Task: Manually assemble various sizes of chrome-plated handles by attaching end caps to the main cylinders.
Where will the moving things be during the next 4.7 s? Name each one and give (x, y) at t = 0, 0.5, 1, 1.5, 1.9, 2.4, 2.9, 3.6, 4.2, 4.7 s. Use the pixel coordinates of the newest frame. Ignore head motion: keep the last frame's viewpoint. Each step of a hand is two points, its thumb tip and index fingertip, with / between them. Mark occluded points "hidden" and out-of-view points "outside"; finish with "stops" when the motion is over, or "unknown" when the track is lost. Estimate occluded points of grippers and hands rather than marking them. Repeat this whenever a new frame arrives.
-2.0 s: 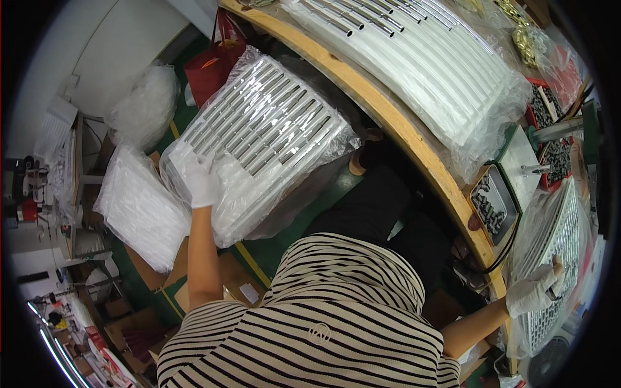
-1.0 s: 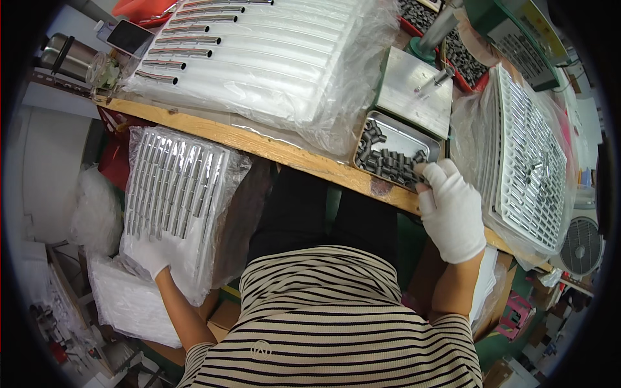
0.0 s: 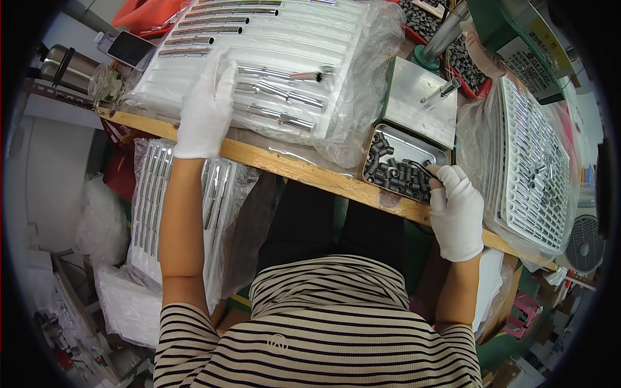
curved metal tweezers: (423, 170) (428, 165) (451, 180) (437, 199) (464, 200) (498, 200) (477, 195) (443, 187) (441, 165) (438, 149)
chrome handle cylinder: (307, 76) (348, 102) (403, 144) (420, 191) (427, 183) (429, 179) (431, 85) (395, 189) (370, 148) (348, 116)
chrome handle cylinder: (307, 100) (307, 100) (307, 100) (307, 100) (307, 100) (307, 100) (307, 100) (307, 100) (317, 89) (383, 125)
chrome end cap tube: hidden hidden hidden hidden hidden (488, 179) (447, 96) (419, 184) hidden hidden
small dark plastic insert: hidden (408, 158) (426, 161) hidden hidden hidden hidden hidden hidden hidden
left hand: (236, 70)/(225, 49) (351, 93)/(360, 85) (419, 161)/(420, 146) (422, 200)/(439, 177) (436, 199)/(441, 183) (440, 200)/(439, 182) (428, 100)/(421, 82) (397, 202)/(390, 194) (301, 86)/(312, 75) (369, 133)/(376, 121)
right hand: (434, 182)/(433, 171) (438, 178)/(437, 167) (442, 185)/(446, 175) (446, 212)/(446, 205) (545, 177)/(547, 164) (474, 185)/(478, 168) (444, 106)/(450, 92) (413, 183)/(418, 176) (421, 166)/(425, 160) (444, 163)/(447, 154)

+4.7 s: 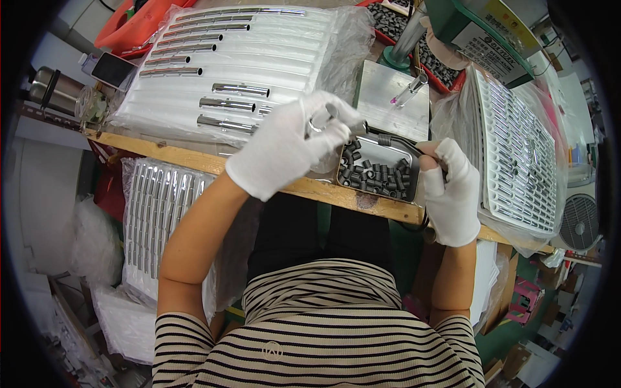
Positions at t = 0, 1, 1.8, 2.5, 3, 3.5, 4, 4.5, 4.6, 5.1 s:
curved metal tweezers: (411, 146) hidden hidden (488, 167) (469, 166) (445, 165) (449, 188) (396, 164) (392, 170) (387, 153)
chrome handle cylinder: (319, 122) (401, 185) (400, 183) (385, 143) (374, 155) (362, 168) (356, 201) (308, 153) (299, 145) (264, 112)
chrome handle cylinder: (352, 128) (426, 189) (430, 187) (424, 156) (404, 92) (395, 195) (385, 227) hidden hidden hidden
chrome handle cylinder: (277, 112) (277, 112) (277, 112) (277, 112) (277, 112) (277, 112) (277, 112) (277, 112) (287, 118) (299, 98)
chrome end cap tube: hidden (407, 174) (404, 174) (392, 116) (380, 132) (367, 149) (372, 179) (323, 135) (314, 127) (278, 98)
chrome end cap tube: hidden hidden hidden (472, 148) (420, 97) (420, 168) (414, 201) (286, 104) (293, 108) (333, 132)
left hand: (339, 137)/(346, 125) (417, 197)/(432, 187) (426, 189)/(432, 179) (415, 155)/(407, 155) (390, 85)/(386, 69) (398, 191)/(371, 184) (397, 226)/(392, 237) (257, 103)/(271, 93) (256, 112)/(271, 107) (293, 117)/(294, 107)
right hand: (419, 159)/(420, 151) (529, 181)/(530, 166) (524, 173)/(526, 163) (465, 149)/(462, 139) (414, 103)/(422, 103) (420, 173)/(405, 163) (418, 218)/(393, 195) (410, 174)/(408, 165) (405, 181)/(402, 170) (403, 167)/(400, 160)

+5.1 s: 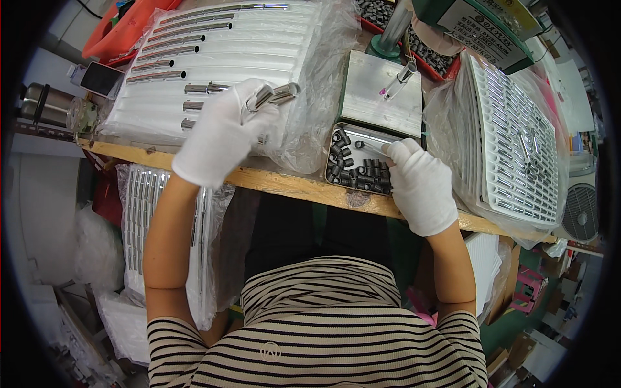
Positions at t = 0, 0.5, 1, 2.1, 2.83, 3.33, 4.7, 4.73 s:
curved metal tweezers: (378, 147) (408, 166) (513, 186) (517, 161) (479, 149) (440, 141) (384, 164) (384, 167)
chrome handle cylinder: (246, 113) (330, 166) (368, 167) (377, 168) (356, 166) (338, 164) hidden hidden
chrome handle cylinder: hidden (353, 166) (388, 166) (397, 165) (372, 161) (349, 159) hidden hidden
chrome handle cylinder: (281, 95) (370, 174) (407, 170) (422, 167) (399, 76) (374, 191) hidden hidden
chrome handle cylinder: (251, 135) (251, 135) (251, 135) (251, 135) (251, 135) (251, 135) (310, 165) (318, 170)
chrome end cap tube: (260, 97) (337, 148) (375, 153) (382, 153) (359, 147) (339, 142) hidden hidden
chrome end cap tube: (319, 129) (368, 159) (401, 164) (411, 160) (380, 141) (352, 126) hidden hidden
chrome end cap tube: hidden hidden hidden (495, 154) (412, 83) (397, 165) hidden hidden
small dark plastic insert: (359, 145) (385, 164) hidden hidden hidden hidden hidden hidden
left hand: (276, 115)/(277, 105) (369, 183)/(367, 180) (400, 181)/(403, 166) (411, 179)/(417, 159) (379, 81)/(377, 64) (380, 185)/(363, 178) (305, 176)/(288, 160) (311, 186)/(296, 166)
right hand: (396, 162)/(393, 154) (431, 180)/(427, 166) (503, 186)/(504, 168) (492, 159)/(486, 147) (412, 92)/(413, 80) (404, 151)/(391, 149) (395, 174)/(398, 170) (395, 175)/(397, 169)

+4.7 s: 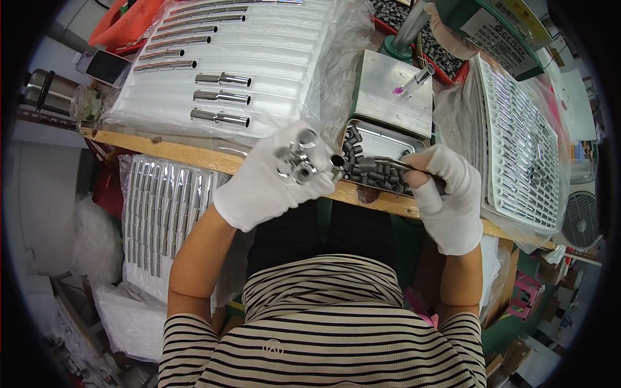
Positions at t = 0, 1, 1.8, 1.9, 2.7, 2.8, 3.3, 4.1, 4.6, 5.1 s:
curved metal tweezers: (398, 164) (537, 168) (490, 138) (482, 135) (440, 122) (435, 121) (414, 116) (431, 168) hidden hidden
chrome handle cylinder: hidden hidden (381, 155) (380, 150) hidden hidden hidden (328, 195) hidden hidden
chrome handle cylinder: hidden hidden (393, 152) (392, 148) hidden hidden hidden (339, 191) hidden hidden
chrome handle cylinder: hidden hidden (403, 160) (403, 157) hidden hidden hidden (350, 199) hidden hidden
chrome handle cylinder: (334, 164) (429, 172) (426, 174) (425, 171) (404, 80) (403, 77) (398, 113) (374, 209) hidden hidden
chrome end cap tube: hidden hidden (381, 133) (380, 129) hidden hidden hidden (327, 172) hidden hidden
chrome end cap tube: hidden hidden (402, 125) (402, 121) hidden hidden hidden (344, 160) hidden hidden
chrome end cap tube: hidden hidden (409, 144) (408, 139) hidden hidden hidden (352, 177) hidden hidden
chrome end cap tube: hidden hidden (459, 156) (452, 153) (418, 84) (416, 85) (411, 112) (393, 183) hidden hidden
left hand: (326, 180)/(311, 159) (430, 180)/(423, 163) (422, 175)/(413, 163) (420, 171)/(412, 160) (389, 88)/(391, 68) (388, 90)/(389, 70) (385, 114)/(377, 103) (373, 221)/(372, 206) (370, 231)/(375, 216) (350, 257)/(350, 245)
right hand: (408, 172)/(411, 167) (535, 175)/(535, 165) (475, 152)/(451, 150) (471, 148)/(446, 148) (414, 93)/(422, 82) (414, 93)/(421, 80) (398, 122)/(407, 119) (383, 195)/(373, 185) (342, 246)/(347, 135) (343, 162)/(340, 159)

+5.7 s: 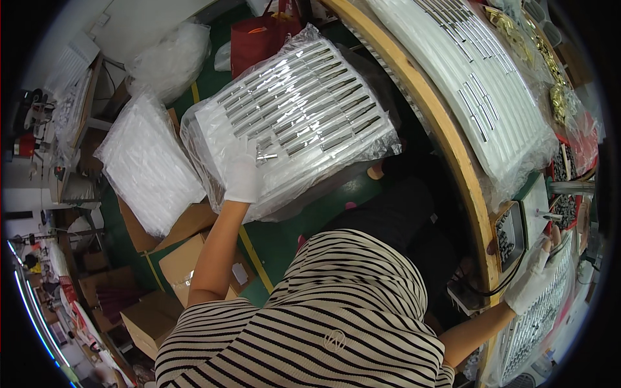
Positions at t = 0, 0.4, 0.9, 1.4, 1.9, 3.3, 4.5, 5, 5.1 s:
left hand: (262, 162)/(253, 142) (288, 183)/(261, 153) (263, 181)/(255, 167) (262, 170)/(258, 158) (295, 162)/(303, 150) (364, 159)/(356, 158) (310, 267)/(301, 256) (326, 262)/(309, 265) (325, 260)/(309, 262)
right hand: (552, 242)/(557, 229) (552, 256)/(561, 239) (535, 261)/(537, 247) (531, 260)/(531, 249) (518, 250)/(515, 242) (430, 229)/(427, 226) (423, 259)/(424, 254) (395, 233)/(397, 224) (395, 230)/(397, 221)

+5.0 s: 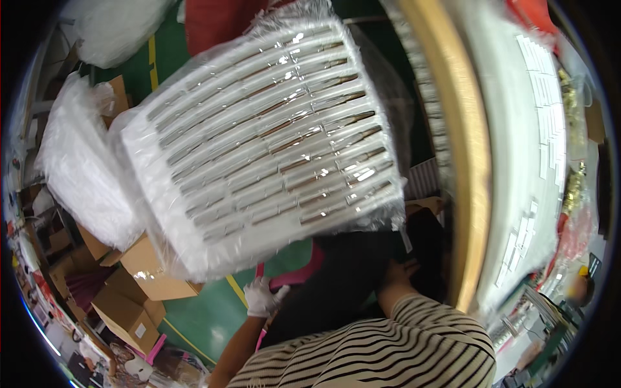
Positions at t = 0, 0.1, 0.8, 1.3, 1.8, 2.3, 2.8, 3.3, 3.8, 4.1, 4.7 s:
curved metal tweezers: hidden hidden (384, 296) (397, 315) (409, 332) (412, 349) (462, 336) (467, 326) (451, 354) (445, 387) (451, 387)
chrome handle cylinder: hidden hidden (509, 249) (509, 249) (509, 249) (509, 249) (513, 257) (471, 329) (454, 352) (471, 354) (457, 360)
assembled chrome handle: hidden hidden (407, 288) (373, 343) hidden hidden hidden hidden hidden hidden hidden
left hand: (289, 288)/(271, 284) (288, 283)/(271, 279) (367, 300)/(370, 284) (368, 341)/(361, 332) (265, 216)/(262, 215) (464, 257)/(486, 253) (500, 246)/(511, 232) (461, 331)/(477, 323) (447, 357)/(452, 349) (461, 361)/(463, 355) (451, 366)/(456, 357)
right hand: (363, 234)/(366, 225) (364, 233)/(367, 224) (385, 297)/(388, 294) (396, 344)/(397, 340) (394, 331)/(401, 319) (409, 355)/(416, 348) (458, 344)/(464, 340) (462, 337)/(466, 333) (444, 365)/(451, 361) (444, 383)/(454, 381) (455, 377)/(459, 376)

